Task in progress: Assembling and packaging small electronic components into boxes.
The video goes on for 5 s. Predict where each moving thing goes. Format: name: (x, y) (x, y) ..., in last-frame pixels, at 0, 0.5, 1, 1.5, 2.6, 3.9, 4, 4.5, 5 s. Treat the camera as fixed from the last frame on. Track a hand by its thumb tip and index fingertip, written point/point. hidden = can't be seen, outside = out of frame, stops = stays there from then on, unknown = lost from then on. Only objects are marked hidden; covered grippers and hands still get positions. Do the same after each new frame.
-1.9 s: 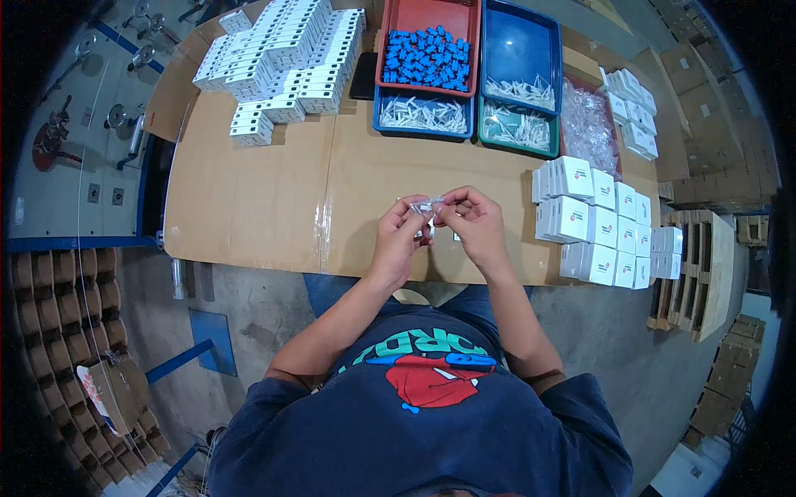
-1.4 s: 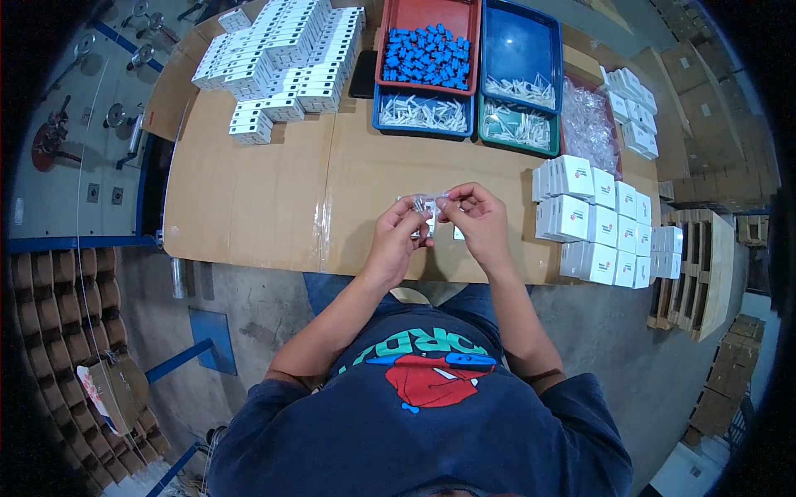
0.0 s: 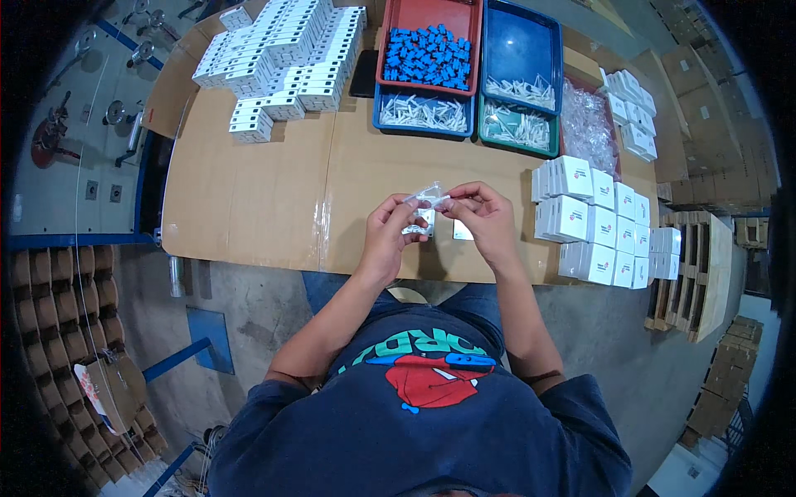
left hand: (414, 202)/(417, 203) (417, 202)/(418, 196) (421, 204)/(420, 193) (417, 202)/(423, 197) (432, 210)/(429, 183) (422, 210)/(422, 196) stops
right hand: (449, 203)/(449, 192) (445, 208)/(443, 202) (445, 210)/(446, 204) (445, 218)/(445, 210) (446, 218)/(445, 211) (441, 205)/(440, 193) (441, 206)/(440, 196) (437, 213)/(439, 205) (443, 208)/(444, 209)

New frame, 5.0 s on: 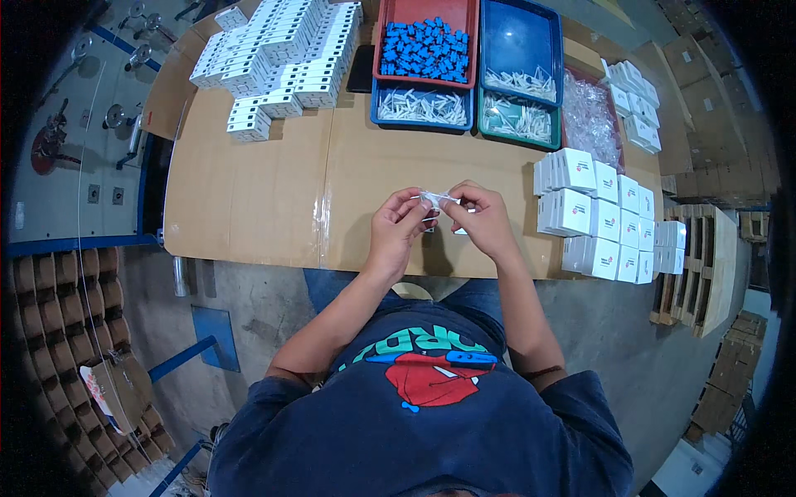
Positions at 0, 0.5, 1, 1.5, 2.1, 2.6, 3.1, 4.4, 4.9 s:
small clear plastic bag of white parts: (433, 199) (434, 199) (430, 199) (437, 199) (432, 204) (432, 207) (449, 211) stops
left hand: (423, 204)/(422, 190) (433, 210)/(428, 188) (427, 205)/(427, 188) (423, 198)/(428, 194) (416, 199)/(425, 194) (422, 204)/(427, 196) (442, 210)/(445, 204) (432, 198)/(436, 191) (433, 199)/(439, 191)
right hand: (443, 203)/(443, 204) (442, 205)/(443, 199) (445, 203)/(442, 196) (450, 197)/(448, 192) (453, 201)/(446, 194) (453, 206)/(450, 202) (458, 205)/(454, 198) (457, 201)/(452, 195) (462, 197)/(463, 194)

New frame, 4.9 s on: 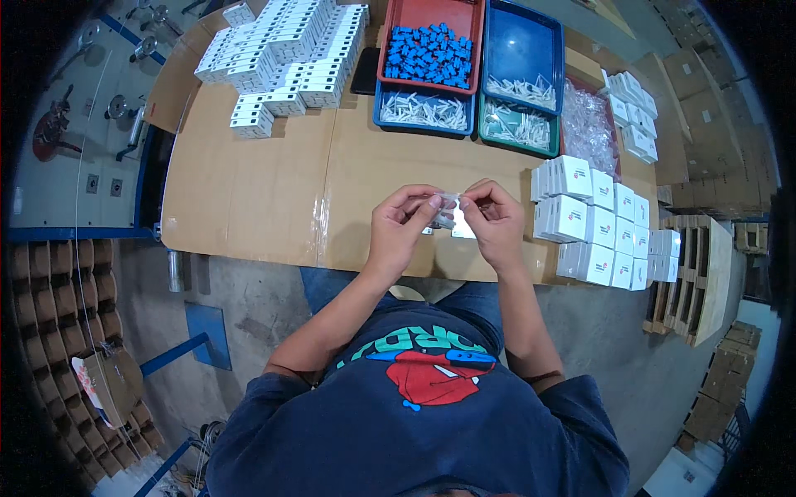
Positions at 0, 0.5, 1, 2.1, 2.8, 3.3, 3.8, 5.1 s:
small clear plastic bag of white parts: (445, 209) (445, 212) (445, 217) (442, 220) (437, 224) (437, 202) (414, 249) (409, 212)
white square electronic module: (417, 217) (417, 217) (417, 217) (417, 217) (417, 217) (417, 217) (417, 217) (409, 203)
left hand: (434, 200)/(439, 192) (434, 204)/(438, 196) (434, 201)/(435, 199) (438, 211)/(433, 210) (435, 213)/(433, 208) (429, 206)/(433, 192) (407, 245)/(414, 245) (404, 218)/(410, 204)
right hand: (462, 199)/(463, 196) (457, 201)/(455, 201) (452, 205)/(453, 204) (444, 210)/(450, 210) (450, 215)/(451, 210) (453, 198)/(449, 194) (425, 246)/(420, 242) (424, 217)/(424, 212)

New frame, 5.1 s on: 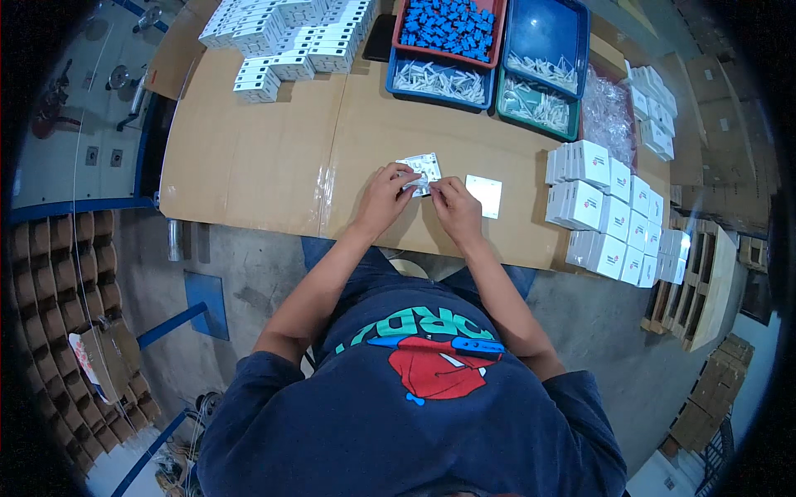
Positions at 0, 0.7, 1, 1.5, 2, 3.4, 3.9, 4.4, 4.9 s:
left hand: (413, 190)/(419, 176) (413, 185)/(418, 173) (416, 184)/(418, 173) (421, 180)/(415, 174) (418, 180)/(415, 169) (403, 182)/(406, 166) (406, 193)/(405, 171) (415, 206)/(420, 191) (416, 209)/(417, 196)

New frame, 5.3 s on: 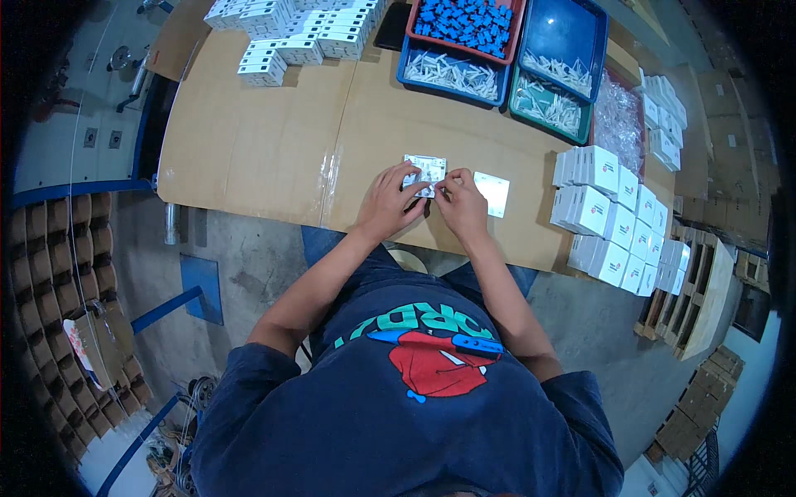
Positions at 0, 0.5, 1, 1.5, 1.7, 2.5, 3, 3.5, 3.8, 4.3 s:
left hand: (421, 202)/(425, 185) (420, 202)/(422, 185) (427, 203)/(405, 152) (425, 201)/(408, 152) (425, 201)/(407, 153) (428, 202)/(409, 152) (427, 200)/(410, 154) (416, 181)/(412, 162) stops
right hand: (438, 191)/(440, 187) (440, 199)/(439, 193) (431, 181)/(430, 171) (426, 184)/(427, 173) (425, 187)/(425, 176) (426, 182)/(427, 175) (425, 182)/(426, 171) (425, 182)/(426, 174) (423, 183)/(427, 175) (430, 184)/(428, 176)

